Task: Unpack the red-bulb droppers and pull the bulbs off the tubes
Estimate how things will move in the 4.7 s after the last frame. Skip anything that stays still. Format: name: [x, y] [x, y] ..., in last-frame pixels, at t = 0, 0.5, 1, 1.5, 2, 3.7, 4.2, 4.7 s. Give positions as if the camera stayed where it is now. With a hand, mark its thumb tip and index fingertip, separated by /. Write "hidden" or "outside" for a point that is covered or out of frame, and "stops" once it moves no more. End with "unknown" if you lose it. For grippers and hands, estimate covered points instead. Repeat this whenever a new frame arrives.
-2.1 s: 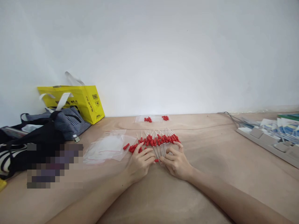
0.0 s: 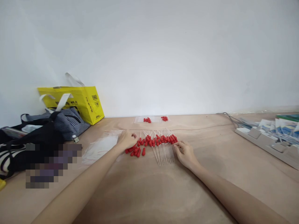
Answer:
clear dropper tube: hidden hidden [161, 156] [161, 160] [169, 155] [176, 152] hidden hidden
red rubber bulb: hidden hidden hidden hidden hidden hidden [146, 151] [153, 159]
clear dropper tube: hidden hidden hidden hidden hidden hidden [156, 149] [161, 159]
left hand: [137, 138]/[136, 139] [140, 133]/[138, 137] [152, 159]/[151, 160] [153, 159]/[153, 160] [145, 157]/[147, 158] unknown
right hand: [176, 146]/[173, 148] [176, 145]/[174, 147] [162, 160]/[157, 154] [162, 159]/[159, 160] [169, 155]/[166, 156] [178, 142]/[177, 149] [171, 150]/[169, 142] [161, 159]/[158, 160]

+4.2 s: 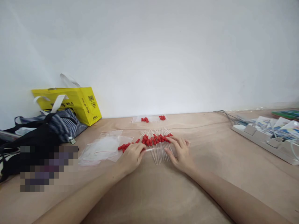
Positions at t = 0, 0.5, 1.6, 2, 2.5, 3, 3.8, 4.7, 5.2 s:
red rubber bulb: [143, 151] [150, 158] [124, 143] [126, 147] hidden hidden hidden hidden hidden
clear dropper tube: [153, 149] [158, 158] [175, 145] [172, 151] hidden hidden hidden hidden hidden
red rubber bulb: hidden [137, 142] [137, 142] [137, 142] [135, 139] [139, 145] [148, 158] [147, 163] [120, 140]
clear dropper tube: hidden hidden hidden hidden [140, 136] [146, 143] [157, 158] [158, 162] [170, 145]
left hand: [145, 149]/[145, 151] [151, 160]/[152, 159] [124, 144]/[125, 139] [132, 147]/[130, 147] [138, 140]/[136, 141] [138, 136]/[132, 140] [150, 159]/[151, 158] [143, 159]/[146, 163] [121, 142]/[122, 137]
right hand: [167, 149]/[166, 141] [158, 159]/[155, 159] [179, 148]/[172, 145] [174, 149]/[169, 148] [173, 151]/[169, 149] [176, 145]/[173, 144] [157, 159]/[154, 157] [163, 161]/[160, 163] [172, 149]/[166, 145]

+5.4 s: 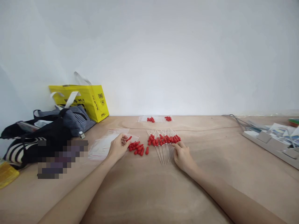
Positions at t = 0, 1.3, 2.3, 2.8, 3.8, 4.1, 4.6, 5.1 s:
red rubber bulb: hidden [138, 136] [159, 161] [158, 164] [136, 144] [140, 145] hidden hidden
clear dropper tube: hidden [144, 135] [167, 162] [166, 163] [182, 149] [181, 153] hidden hidden
red rubber bulb: hidden hidden hidden hidden hidden hidden [152, 135] [145, 135]
left hand: [130, 141]/[128, 139] [140, 137]/[140, 132] [159, 161]/[158, 163] [158, 162]/[158, 165] [140, 143]/[139, 141] [145, 143]/[143, 143] [153, 136]/[150, 136] [143, 138]/[144, 135]
right hand: [177, 151]/[171, 146] [179, 146]/[177, 146] [166, 160]/[164, 164] [165, 162]/[164, 164] [187, 150]/[181, 149] [185, 152]/[177, 148] [181, 149]/[177, 150] [182, 151]/[177, 150]

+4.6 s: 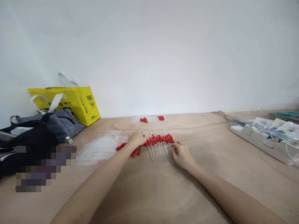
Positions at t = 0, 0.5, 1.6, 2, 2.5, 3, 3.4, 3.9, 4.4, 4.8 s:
red rubber bulb: [144, 136] [135, 137] [148, 163] [145, 162] [120, 143] [119, 150] [116, 158] stops
clear dropper tube: hidden [141, 129] [158, 162] [160, 161] [176, 145] [174, 152] hidden hidden hidden hidden
red rubber bulb: hidden hidden [140, 141] [140, 141] [140, 141] [140, 141] [140, 141] [139, 136] [147, 158] [150, 160]
clear dropper tube: hidden hidden hidden hidden hidden hidden [143, 133] [142, 131] [157, 156] [158, 159]
left hand: [145, 137]/[143, 137] [134, 140]/[136, 136] [149, 162]/[149, 164] [143, 160]/[147, 164] [122, 144]/[124, 139] [127, 151]/[122, 150] [130, 141]/[130, 141] [140, 135]/[136, 139] [145, 160]/[145, 161] [151, 161]/[152, 161]
right hand: [173, 148]/[169, 149] [174, 150]/[169, 149] [158, 162]/[156, 163] [163, 160]/[160, 162] [180, 147]/[173, 145] [176, 149]/[171, 148] [175, 148]/[171, 146] [176, 145]/[173, 144] [159, 159]/[155, 151] [160, 160]/[152, 159]

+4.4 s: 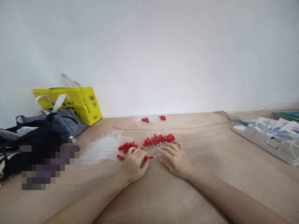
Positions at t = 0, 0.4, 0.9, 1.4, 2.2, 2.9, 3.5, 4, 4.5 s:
red rubber bulb: [121, 157] [121, 157] [121, 157] [121, 157] [120, 157] [126, 149] hidden hidden hidden
red rubber bulb: [149, 157] [153, 160] [153, 162] [140, 156] [133, 137] [146, 133] [145, 129] [139, 143] [139, 143]
clear dropper tube: [160, 155] [161, 159] [161, 162] [169, 156] [171, 151] hidden hidden hidden hidden
left hand: [147, 159]/[148, 160] [154, 160]/[155, 160] [150, 161]/[152, 166] [141, 155]/[143, 156] [119, 161]/[115, 158] [127, 152]/[124, 152] [148, 130]/[147, 128] [142, 138]/[139, 137] [151, 140]/[147, 145]
right hand: [162, 158]/[158, 151] [162, 160]/[155, 158] [161, 162]/[159, 163] [168, 156]/[165, 156] [174, 149]/[169, 149] [164, 153]/[163, 151] [170, 149]/[166, 149] stops

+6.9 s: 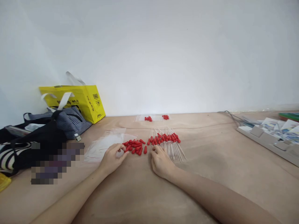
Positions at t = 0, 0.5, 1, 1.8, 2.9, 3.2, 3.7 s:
red rubber bulb: hidden hidden [157, 133] [148, 147] [153, 163] [153, 164] [144, 158]
clear dropper tube: hidden hidden [162, 130] [161, 141] [162, 163] [163, 164] [171, 158]
left hand: [127, 151]/[125, 152] [130, 153]/[126, 153] [163, 135]/[159, 133] [146, 150]/[146, 147] [150, 162]/[153, 166] [150, 163]/[153, 167] [144, 159]/[146, 161]
right hand: [154, 158]/[151, 158] [161, 159]/[160, 161] [172, 153]/[169, 155] [168, 153]/[164, 145] [163, 161]/[161, 164] [163, 163]/[162, 165] [170, 159]/[168, 161]

